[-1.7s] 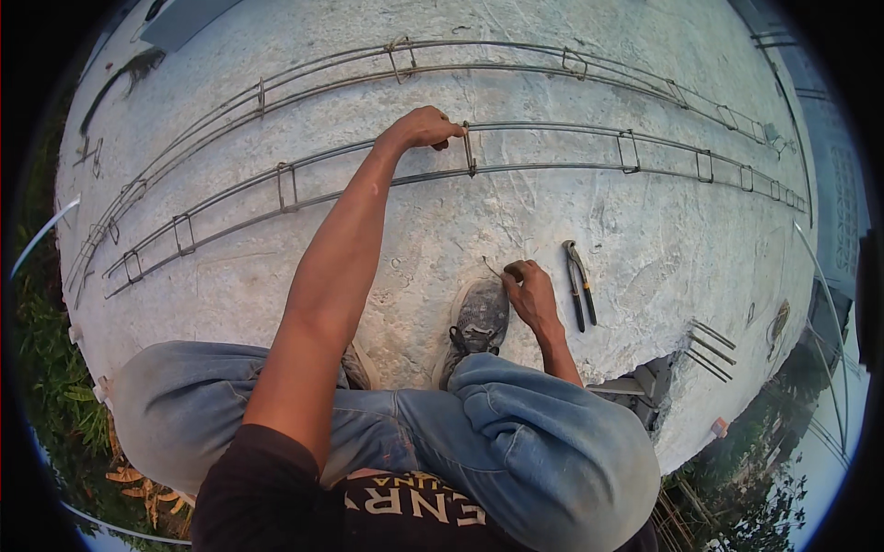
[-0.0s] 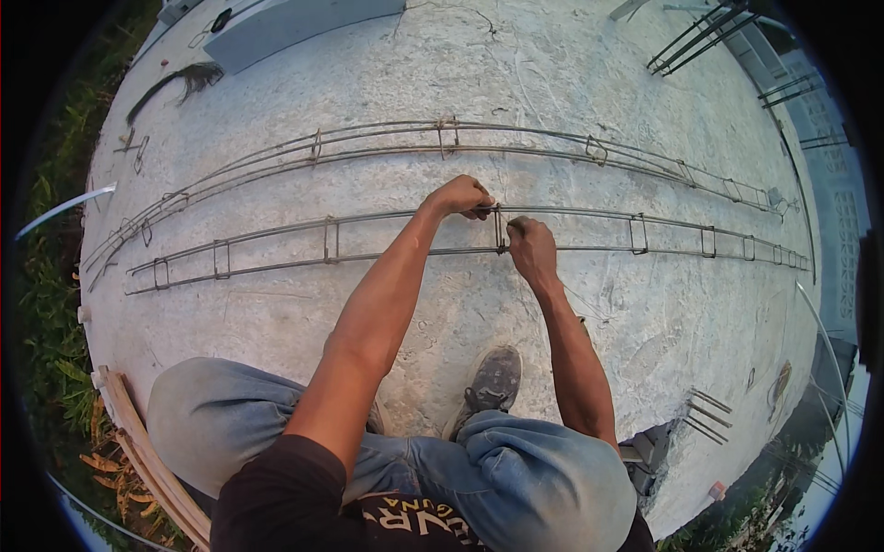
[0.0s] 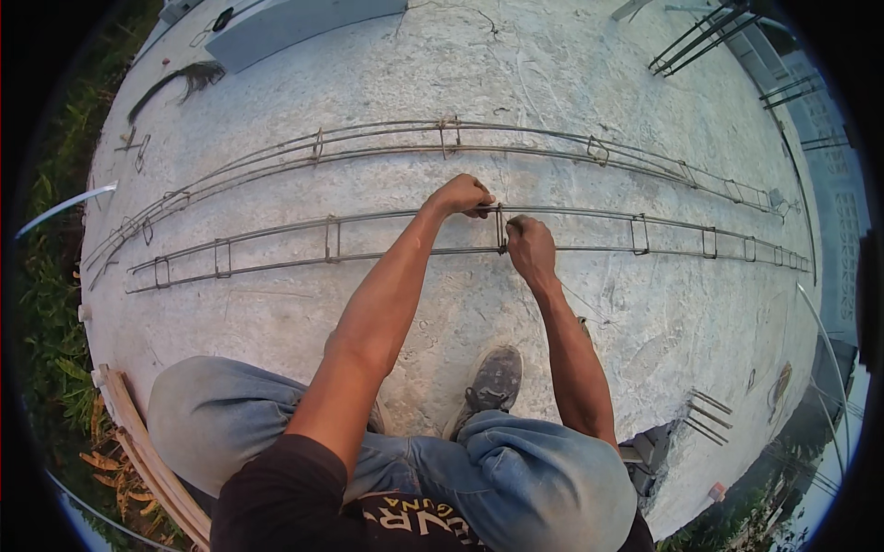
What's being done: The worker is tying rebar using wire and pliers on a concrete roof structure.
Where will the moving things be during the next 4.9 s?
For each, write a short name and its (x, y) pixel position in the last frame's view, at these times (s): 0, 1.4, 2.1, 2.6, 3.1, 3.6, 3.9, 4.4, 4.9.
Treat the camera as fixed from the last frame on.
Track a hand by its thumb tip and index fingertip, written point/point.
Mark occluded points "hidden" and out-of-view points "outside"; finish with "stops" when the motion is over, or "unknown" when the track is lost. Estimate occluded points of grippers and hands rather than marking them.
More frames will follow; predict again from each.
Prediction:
left hand: (494, 200)/(488, 204) (512, 192)/(502, 198) (516, 200)/(516, 206) (528, 205)/(503, 212) (520, 198)/(497, 214) (499, 200)/(491, 198) (510, 206)/(498, 207) (519, 206)/(500, 215) (523, 188)/(490, 213)

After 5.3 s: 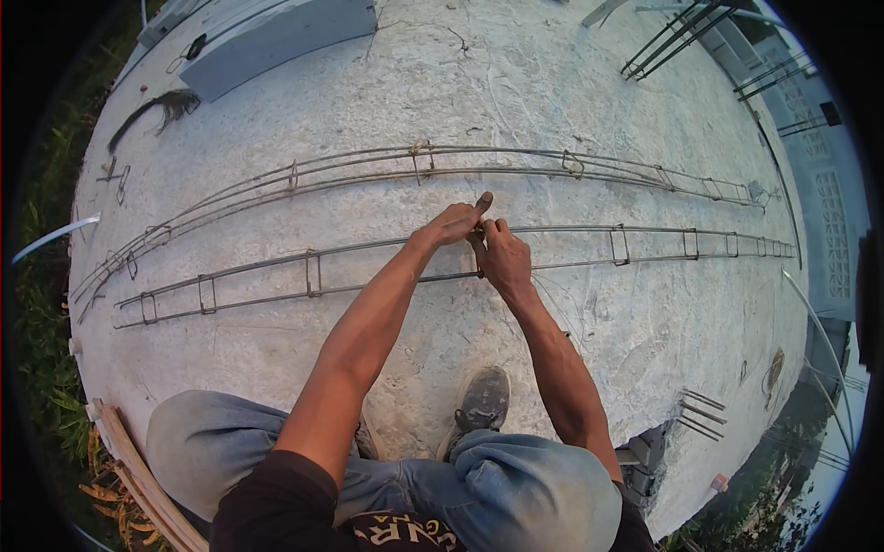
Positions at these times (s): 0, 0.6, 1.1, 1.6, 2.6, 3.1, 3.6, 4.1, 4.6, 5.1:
black and yellow handled pliers: (575, 365) (575, 365) (575, 365) (575, 365) (594, 370) (544, 200) (497, 191) (500, 200) (523, 246) (531, 233)
thin piece of tie wire: (482, 228) (479, 220) (486, 219) (478, 223) (495, 218) (522, 217) (517, 231) (512, 236) hidden hidden
left hand: (490, 199)/(473, 233) (481, 228)/(477, 230) (482, 232)/(481, 226) (478, 240)/(476, 232) (472, 221)/(494, 234) (508, 222)/(515, 215) (523, 227)/(532, 220) (527, 226)/(535, 222) (511, 229)/(531, 221) (522, 222)/(530, 220)
right hand: (468, 241)/(486, 231) (476, 227)/(488, 221) (496, 221)/(497, 217) (488, 228)/(486, 225) (594, 367)/(588, 361) (613, 232)/(593, 191) (525, 196)/(504, 173) (539, 211)/(515, 185) (523, 223)/(546, 260) (574, 251)/(574, 230)

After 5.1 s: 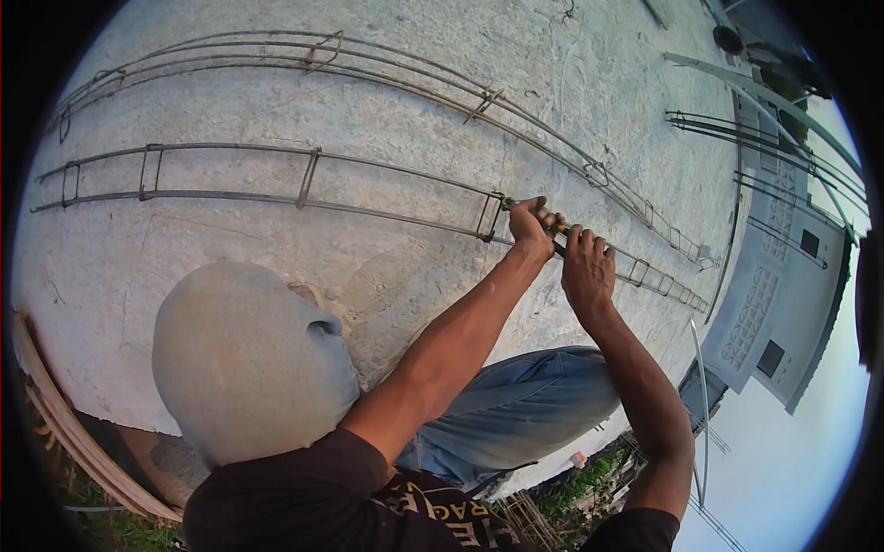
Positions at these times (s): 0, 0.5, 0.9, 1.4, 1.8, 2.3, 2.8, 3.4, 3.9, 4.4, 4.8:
black and yellow handled pliers: (548, 226) (550, 237) (553, 240) (553, 234) (553, 222) (550, 224) (554, 290) (486, 346) (496, 335) (487, 320) (499, 323)
long rebar cage with stirrups: (490, 217) (490, 217) (490, 217) (490, 217) (490, 217) (490, 217) (494, 211) (448, 207) (466, 197) (480, 196) (482, 192)
left hand: (531, 200)/(540, 203) (516, 182)/(525, 201) (523, 184)/(528, 209) (523, 185)/(541, 206) (517, 177)/(533, 202) (518, 180)/(537, 203) (446, 224)/(458, 160) (393, 206)/(425, 172) (420, 167)/(415, 164) (488, 220)/(449, 211) (487, 214)/(454, 214)
right hand: (571, 254)/(579, 237) (575, 268)/(596, 286) (600, 274)/(623, 288) (566, 252)/(580, 255) (574, 230)/(582, 224) (562, 249)/(574, 247) (535, 302)/(531, 318) (470, 354)/(459, 364) (480, 350)/(470, 359) (475, 339)/(480, 345) (491, 337)/(497, 333)

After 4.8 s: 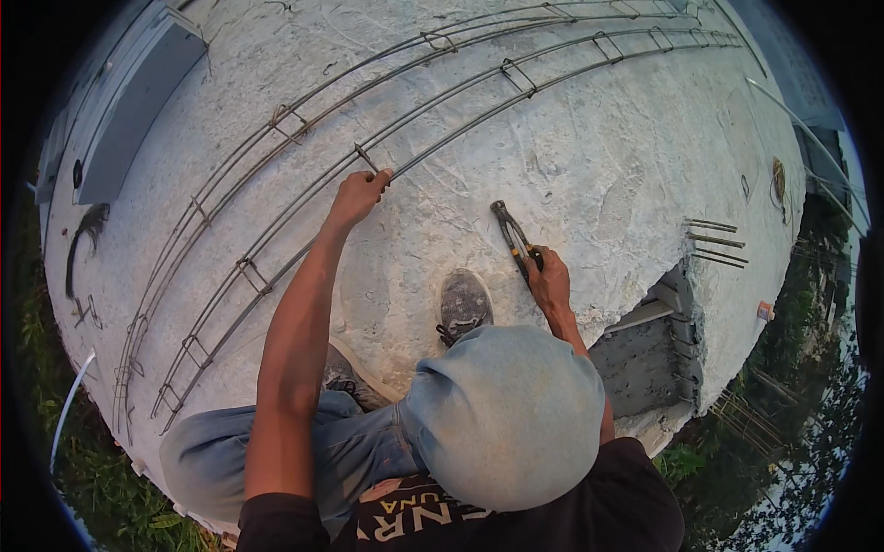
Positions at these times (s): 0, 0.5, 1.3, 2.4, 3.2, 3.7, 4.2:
black and yellow handled pliers: (517, 240) (480, 245) (469, 253) (482, 288) stops
left hand: (390, 172)/(379, 196) (385, 168)/(380, 190) (395, 162)/(392, 183) (378, 175)/(380, 183) (374, 174)/(373, 176) stops
right hand: (527, 258)/(534, 249) (485, 244)/(493, 235) (479, 248)/(493, 246) (396, 184)/(397, 179) (388, 177)/(393, 183) stops

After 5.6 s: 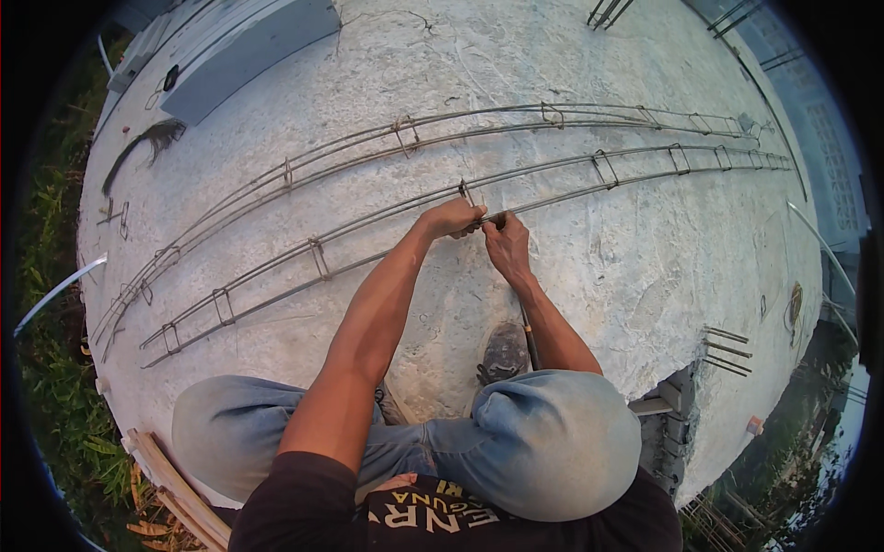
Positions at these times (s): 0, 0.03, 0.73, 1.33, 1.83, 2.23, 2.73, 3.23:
black and yellow handled pliers: (530, 341) (530, 341) (530, 341) (514, 311) (528, 293) (503, 274) (502, 268) (504, 254)
thin piece of tie wire: (485, 221) (484, 222) (491, 239) (466, 253) (483, 242) (489, 242) (491, 242) hidden
left hand: (487, 210)/(472, 230) (486, 210)/(472, 230) (494, 209)/(480, 229) (478, 237)/(472, 250) (484, 246)/(495, 246) (487, 249)/(491, 250) (495, 243)/(498, 252) (511, 222)/(522, 236)
right hand: (485, 222)/(492, 222) (485, 225)/(491, 225) (494, 249)/(497, 253) (506, 316)/(522, 317) (531, 283)/(530, 285) (509, 271)/(501, 253) (508, 264)/(504, 249) (535, 296)/(539, 244)

